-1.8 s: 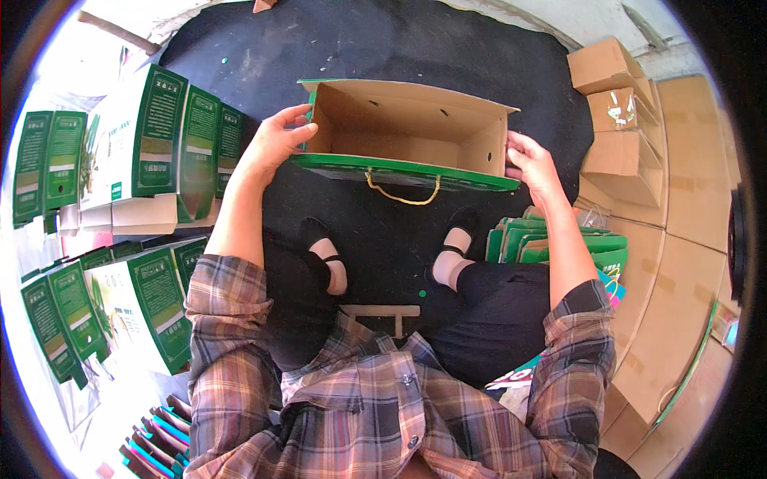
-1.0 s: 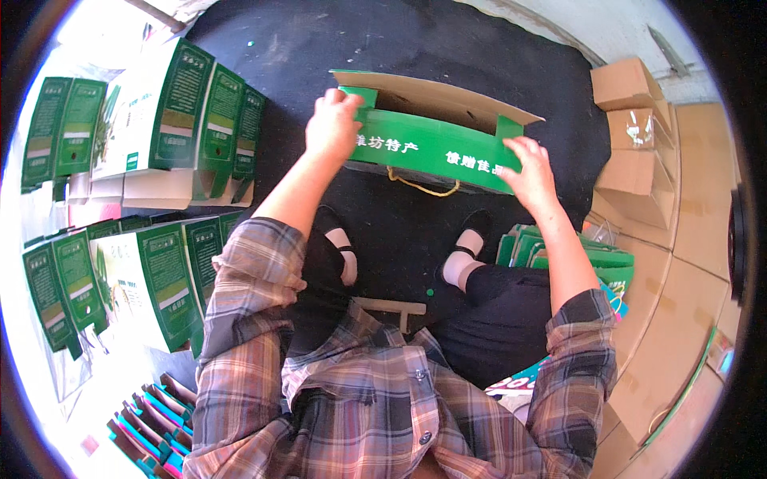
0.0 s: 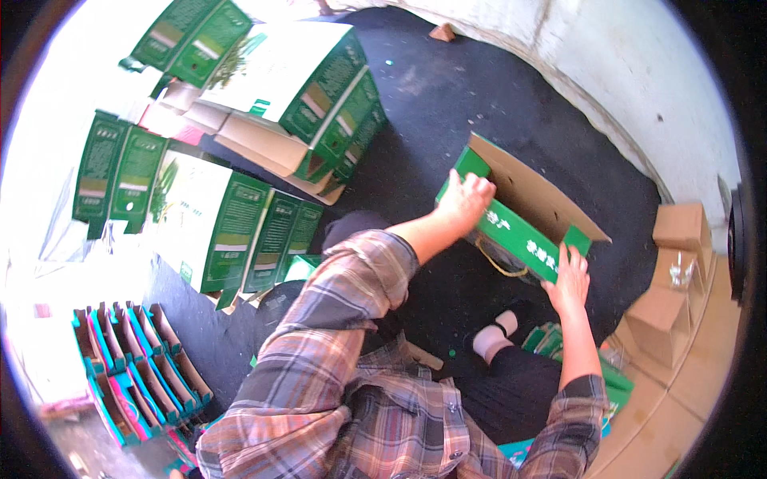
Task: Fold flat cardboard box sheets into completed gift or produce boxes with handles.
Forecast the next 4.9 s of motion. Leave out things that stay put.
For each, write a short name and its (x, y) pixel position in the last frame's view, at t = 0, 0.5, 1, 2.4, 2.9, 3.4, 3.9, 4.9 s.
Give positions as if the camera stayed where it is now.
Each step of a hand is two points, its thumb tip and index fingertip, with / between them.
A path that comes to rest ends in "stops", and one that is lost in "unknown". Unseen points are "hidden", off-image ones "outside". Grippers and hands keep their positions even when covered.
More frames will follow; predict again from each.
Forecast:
green and white radish gift box with yellow handle: (521, 216) (520, 213) (526, 135) (169, 214) (167, 210) (175, 211) (167, 214) (166, 213)
left hand: (477, 206)/(492, 189) (482, 223)/(499, 200) (495, 193)/(478, 150) (126, 260)/(148, 247) (127, 264)/(150, 252) (132, 255)/(137, 259) (193, 212)/(164, 173) (428, 192)/(441, 160)
right hand: (549, 286)/(565, 245) (569, 265)/(583, 237) (562, 259)/(557, 238) (246, 412)/(220, 393) (463, 226)/(449, 208) (564, 248)/(563, 223) (612, 303)/(616, 286) (529, 351)/(534, 344)

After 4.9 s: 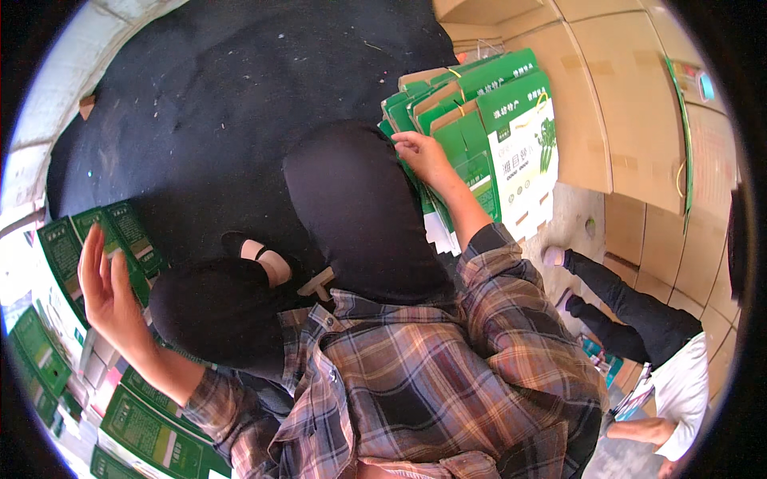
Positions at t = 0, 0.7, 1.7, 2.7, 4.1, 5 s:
green and white radish gift box with yellow handle: (506, 156) (503, 167) (552, 151) (92, 107) (185, 149) (182, 154)
left hand: (113, 255)/(93, 232) (204, 176)/(194, 145) (206, 177)/(192, 143) (61, 218)/(66, 206) (124, 184)/(112, 182) (145, 188)/(135, 145)
right hand: (397, 148)/(394, 139) (458, 192)/(442, 199) (558, 168)/(546, 158) outside (318, 11)/outside (276, 79)/(251, 52)

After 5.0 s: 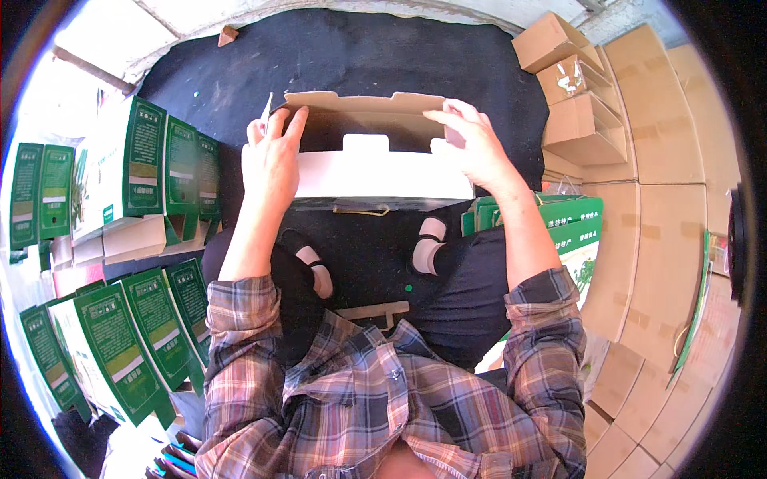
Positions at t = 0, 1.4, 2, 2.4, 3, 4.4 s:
green and white radish gift box with yellow handle: (369, 156) (370, 176) (367, 182) (376, 202) (365, 136) (361, 165)
left hand: (283, 150)/(301, 110) (287, 165)/(282, 120) (294, 151)/(280, 136) (283, 147)/(286, 159) (260, 148)/(271, 157) (288, 171)/(283, 145)
right hand: (439, 144)/(433, 113) (423, 158)/(429, 126) (435, 144)/(443, 133) (462, 152)/(456, 169) (469, 145)/(463, 138) (432, 162)/(433, 144)

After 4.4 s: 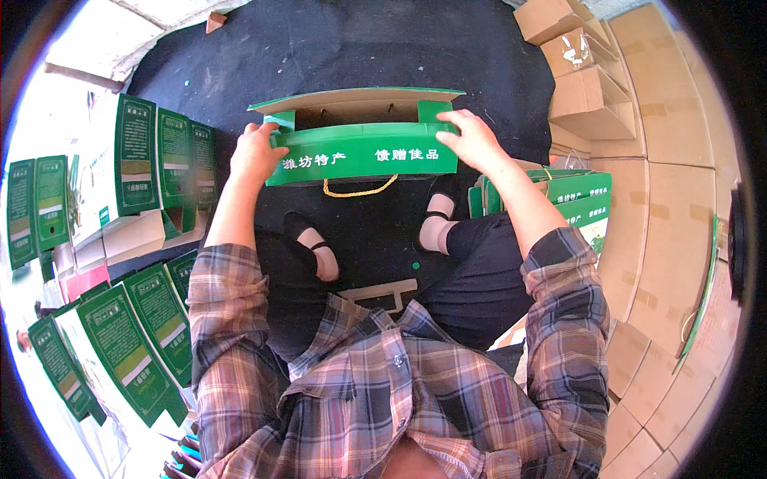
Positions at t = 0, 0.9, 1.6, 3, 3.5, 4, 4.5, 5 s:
green and white radish gift box with yellow handle: (360, 141) (358, 143) (358, 141) (290, 23) (70, 157) (82, 164) stops
left hand: (284, 152)/(277, 126) (298, 183)/(307, 151) (301, 183)/(310, 146) (255, 98)/(245, 93) (57, 207)/(73, 200) (58, 210)/(76, 206) (59, 193)/(41, 215) (480, 381)/(572, 384)
right hand: (434, 135)/(435, 116) (433, 170)/(418, 133) (433, 168)/(418, 132) (461, 99)/(455, 77) (441, 111)/(430, 90) (434, 119)/(423, 100) (433, 123)/(423, 102) (444, 108)/(433, 84)

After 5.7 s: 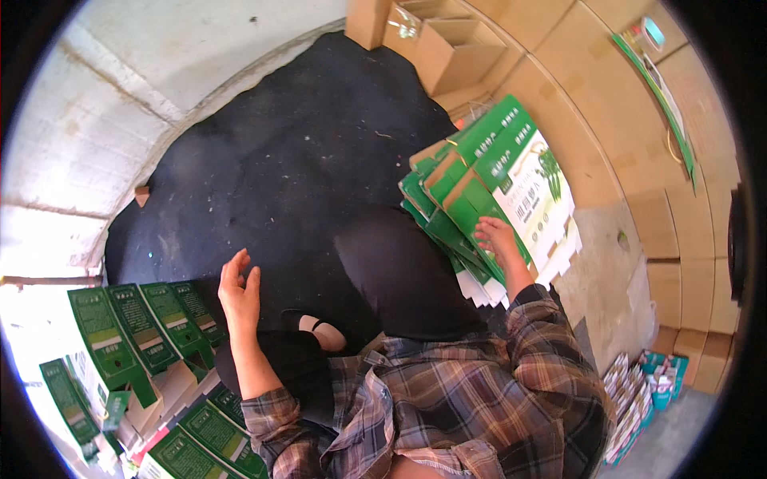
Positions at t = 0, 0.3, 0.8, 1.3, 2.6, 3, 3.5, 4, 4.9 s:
green and white radish gift box with yellow handle: (521, 206) (521, 206) (522, 207) (537, 192) (208, 199) (243, 233) (240, 216) (246, 223) (240, 231)
left hand: (253, 272)/(241, 250) (265, 277)/(256, 256) (272, 274)/(264, 253) (276, 276)/(266, 253) (140, 283)/(141, 276) (169, 272)/(164, 271) (182, 266)/(173, 261) (202, 265)/(193, 261) (219, 265)/(200, 243)
right hand: (482, 220)/(479, 216) (481, 254)/(475, 256) (490, 256)/(480, 259) (529, 217)/(520, 213) (386, 91)/(378, 84) (332, 109)/(366, 73) (354, 116)/(357, 78) (349, 128)/(325, 105) (326, 150)/(302, 139)

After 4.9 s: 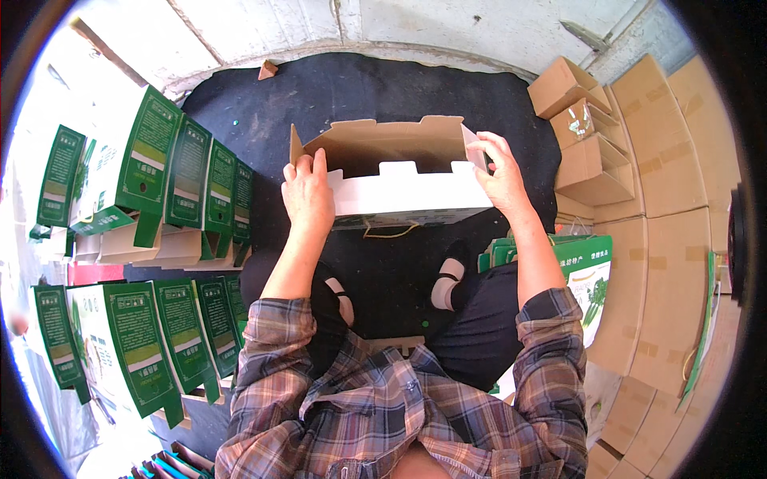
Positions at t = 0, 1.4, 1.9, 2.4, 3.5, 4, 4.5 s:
green and white radish gift box with yellow handle: (389, 177) (399, 204) (398, 206) (403, 240) (398, 186) (398, 199) (399, 198)
left hand: (318, 184)/(319, 152) (345, 206)/(332, 166) (348, 205)/(335, 171) (319, 185)/(313, 199) (312, 186)/(316, 194) (330, 196)/(323, 183) (342, 223)/(336, 191)
right hand: (480, 171)/(472, 148) (450, 188)/(456, 157) (446, 194)/(453, 164) (475, 186)/(471, 203) (484, 208)/(480, 204) (484, 192)/(478, 183) (468, 189)/(465, 184)

